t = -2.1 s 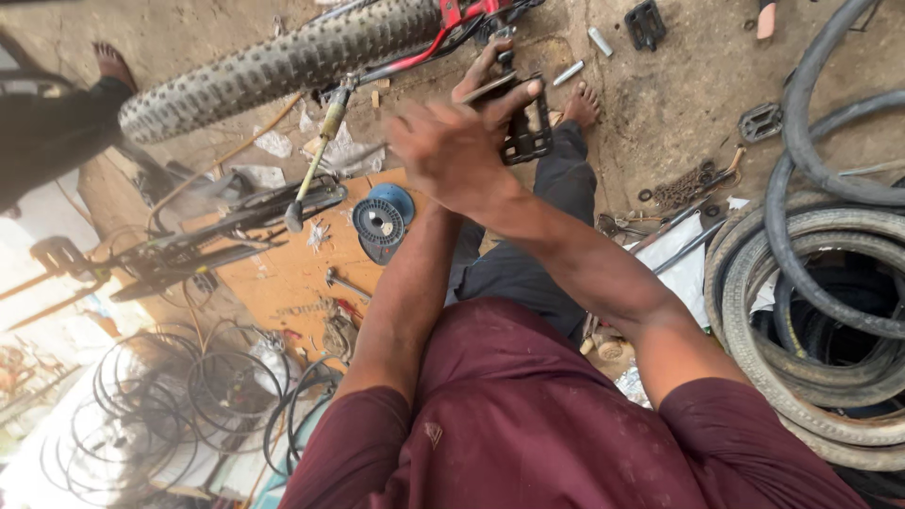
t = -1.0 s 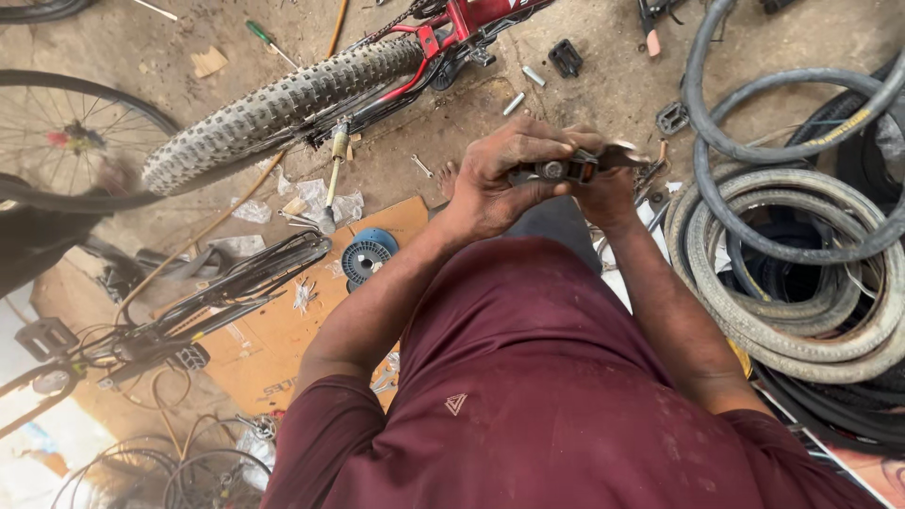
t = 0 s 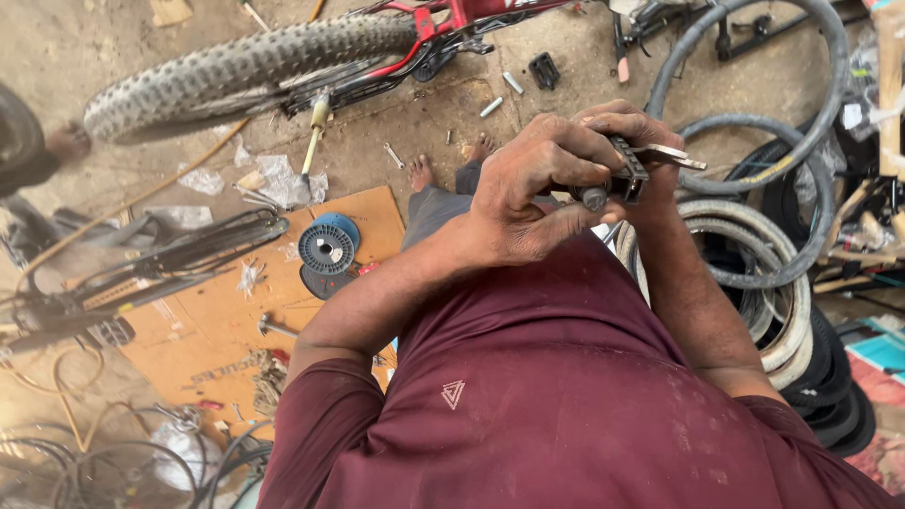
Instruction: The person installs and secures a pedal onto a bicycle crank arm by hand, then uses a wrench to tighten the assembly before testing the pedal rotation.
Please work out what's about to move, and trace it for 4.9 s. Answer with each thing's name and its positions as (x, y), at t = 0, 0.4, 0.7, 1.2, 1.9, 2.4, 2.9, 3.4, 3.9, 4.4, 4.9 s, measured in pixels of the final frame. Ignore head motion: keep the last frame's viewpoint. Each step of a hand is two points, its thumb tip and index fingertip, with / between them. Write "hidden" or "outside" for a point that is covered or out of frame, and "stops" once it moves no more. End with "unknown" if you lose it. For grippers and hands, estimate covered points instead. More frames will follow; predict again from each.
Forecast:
black bicycle pedal: (608, 175) (538, 179) (524, 181) (531, 182) (549, 200) (527, 176) (521, 178) (523, 121) (500, 93) (488, 96) (496, 93)
long flat steel wrench: (667, 156) (609, 154) (592, 155) (610, 160) (624, 187) (622, 209) (603, 226) (570, 147) (533, 123) (516, 136) (518, 138)
left hand: (616, 217)/(599, 180) (553, 213)/(499, 194) (534, 214)/(481, 196) (525, 222)/(480, 198) (534, 243)/(501, 206) (522, 169)/(503, 119) (514, 156)/(522, 114) (443, 58)/(447, 44) (465, 49)/(494, 45) (464, 49)/(476, 58) (475, 45)/(494, 49)
right hand: (590, 176)/(592, 127) (534, 179)/(536, 139) (532, 165)/(524, 146) (537, 177)/(545, 148) (542, 189)/(546, 149) (554, 223)/(553, 187) (529, 236)/(541, 199) (534, 140)/(531, 141) (510, 113)/(507, 117) (502, 113)/(500, 115) (506, 110)/(503, 111)

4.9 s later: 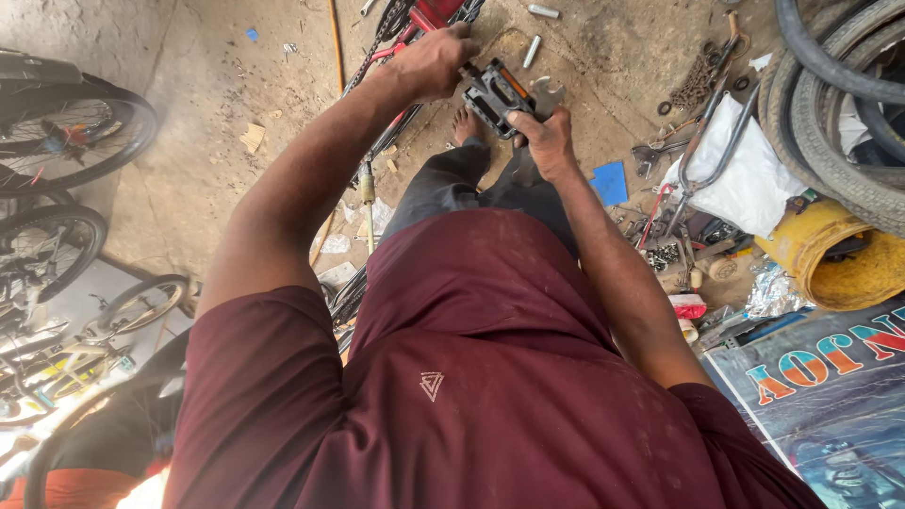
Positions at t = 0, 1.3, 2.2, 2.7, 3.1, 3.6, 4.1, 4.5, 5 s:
black bicycle pedal: (498, 99) (499, 89) (506, 84) (505, 87) (506, 88) (510, 83) (507, 81) (513, 82) (508, 70)
long flat steel wrench: (537, 134) (539, 126) (543, 118) (540, 122) (540, 121) (546, 115) (548, 115) (550, 116) (543, 110)
left hand: (457, 62)/(478, 53) (460, 55)/(476, 47) (471, 49)/(498, 29) (476, 53)/(490, 50) (463, 50)/(465, 60) (484, 41)/(487, 38) (472, 44)/(471, 54) (483, 37)/(493, 35) (491, 79)/(493, 77)
right hand: (511, 116)/(511, 115) (513, 106)/(514, 101) (515, 102)/(520, 99) (514, 98)/(516, 98) (513, 98)/(519, 93) stops

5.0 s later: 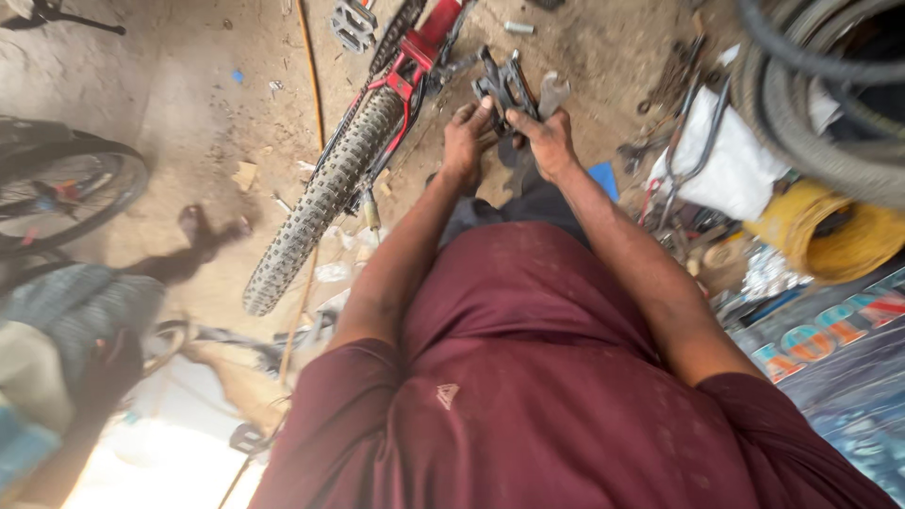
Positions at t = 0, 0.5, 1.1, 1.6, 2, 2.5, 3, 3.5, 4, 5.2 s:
black bicycle pedal: (503, 93) (525, 85) (525, 86) (528, 87) (526, 87) (523, 85) (517, 88) (514, 92) (521, 92) (517, 100)
long flat steel wrench: (542, 127) (567, 37) (526, 47) (526, 46) (510, 24) (520, 44) (518, 53) (507, 56) (508, 35) outside
left hand: (488, 103)/(487, 100) (515, 78)/(507, 81) (522, 71)/(481, 75) (523, 71)/(480, 75) (519, 74)/(476, 76) (526, 69)/(472, 57) (519, 71)/(469, 61) (515, 76)/(468, 63) (525, 70)/(474, 60) (516, 76)/(468, 65)
right hand: (512, 116)/(514, 110) (532, 42)/(533, 45) (504, 66)/(495, 67) (497, 67)/(494, 52) (496, 72)/(478, 46) (495, 74)/(480, 57) (492, 70)/(473, 58) (489, 78)/(466, 60) (495, 51)/(486, 47) outside

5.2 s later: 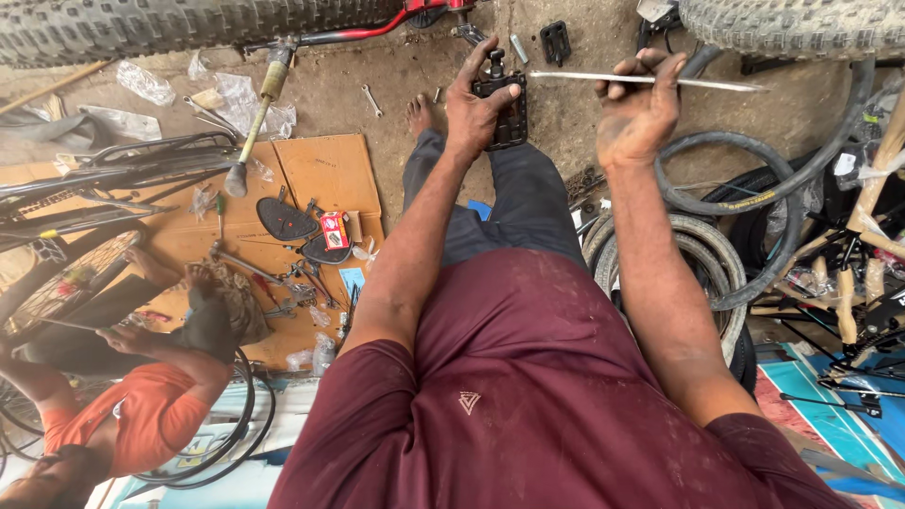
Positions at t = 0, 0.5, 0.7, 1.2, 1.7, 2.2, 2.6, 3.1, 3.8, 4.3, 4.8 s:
black bicycle pedal: (501, 110) (497, 109) (499, 112) (489, 110) (499, 110) (498, 109) (510, 113) (504, 114) (502, 117) (488, 117) (473, 117)
long flat steel wrench: (643, 81) (603, 60) (603, 71) (505, 126) (543, 54) (581, 58) (431, 93) (620, 48) (593, 73) (506, 82) (398, 90)
left hand: (517, 91)/(491, 39) (516, 92)/(493, 43) (515, 95)/(494, 47) (511, 90)/(488, 43) (513, 93)/(492, 46) (515, 93)/(493, 46) (522, 94)/(502, 48) (521, 94)/(498, 47) (517, 90)/(497, 46) (492, 83)/(479, 53) (491, 91)/(466, 54)
right hand: (679, 57)/(645, 58) (638, 35)/(601, 39) (597, 53)/(577, 58) (485, 109)/(480, 103) (585, 19)/(561, 23) (610, 32)/(590, 35) (418, 115)/(411, 97) (677, 28)/(648, 14) (627, 52)/(596, 52) (469, 69)/(492, 61) (355, 106)/(356, 101)

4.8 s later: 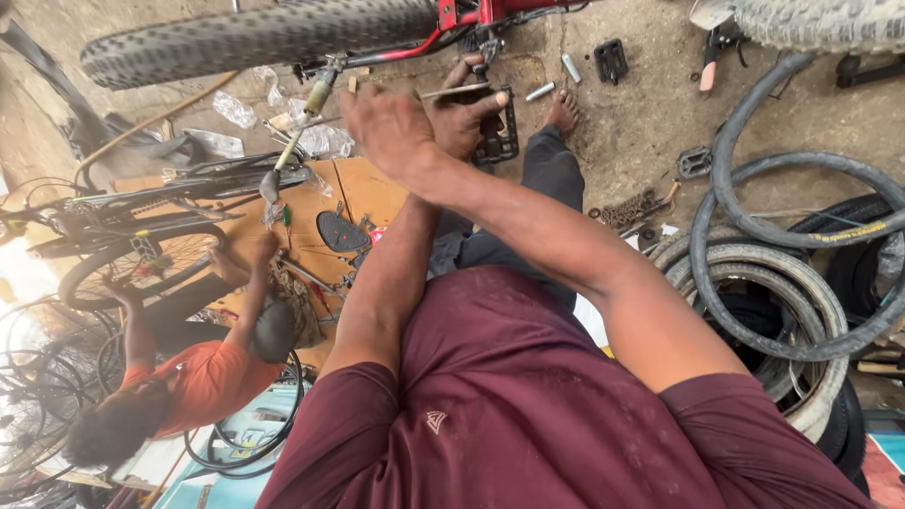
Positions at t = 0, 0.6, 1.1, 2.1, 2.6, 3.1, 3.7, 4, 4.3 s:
black bicycle pedal: (491, 127) (483, 129) (481, 130) (479, 131) (534, 123) (568, 117) (455, 96) (430, 118) (579, 95)
long flat steel wrench: (410, 99) (571, 69) (537, 82) (551, 91) (638, 99) (493, 126) (476, 78) (508, 84) (598, 99)
bicycle crank arm: (488, 51) (488, 51) (488, 51) (479, 54) (513, 59) (528, 61) (478, 77) (466, 57) (549, 68)
left hand: (507, 100)/(485, 65) (492, 105)/(471, 61) (497, 106)/(472, 58) (487, 110)/(462, 73) (543, 105)/(531, 106) (583, 106)/(583, 94) (462, 91)/(450, 91) (449, 120)/(443, 119) (585, 82)/(565, 81)
right hand: (369, 115)/(369, 110) (613, 39)/(593, 45) (572, 59)/(548, 66) (560, 89)/(573, 68) (699, 94)/(697, 84) (420, 169)/(432, 159) (478, 84)/(473, 85) (595, 46)/(592, 72) (571, 110)/(578, 96)

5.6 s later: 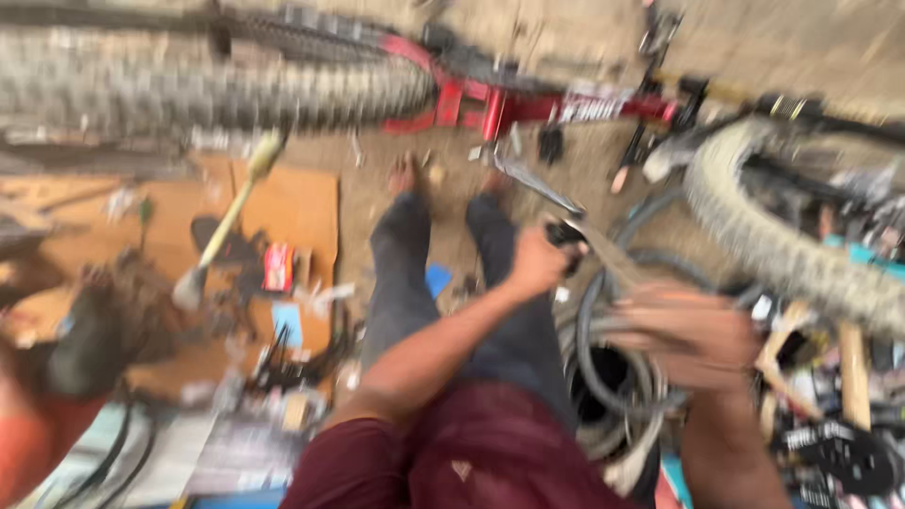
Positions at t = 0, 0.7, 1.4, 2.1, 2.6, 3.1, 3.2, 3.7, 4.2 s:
black bicycle pedal: (564, 240) (566, 222) (534, 184) (549, 200) (462, 236) (557, 216) (559, 222) (570, 219) hidden
long flat steel wrench: (629, 283) (585, 249) (539, 226) (515, 222) (518, 297) (599, 266) (596, 277) (478, 234) (449, 246)
bicycle crank arm: (536, 184) (539, 184) (522, 159) (528, 162) (483, 170) (530, 168) (533, 175) (535, 169) (547, 170)
left hand: (556, 241)/(543, 231) (527, 205)/(511, 197) (510, 206)/(500, 204) (490, 201)/(486, 197) (477, 240)/(476, 228) (576, 223)/(559, 213) (565, 222)/(558, 205) (574, 238)/(561, 224) (596, 220)/(582, 208)
right hand: (585, 326)/(579, 307) (540, 286)/(539, 274) (512, 239)/(510, 222) (474, 245)/(472, 225) (490, 391)/(481, 388) (550, 354)/(546, 328) (541, 346)/(536, 327) (387, 264)/(381, 240) (426, 264)/(428, 251)

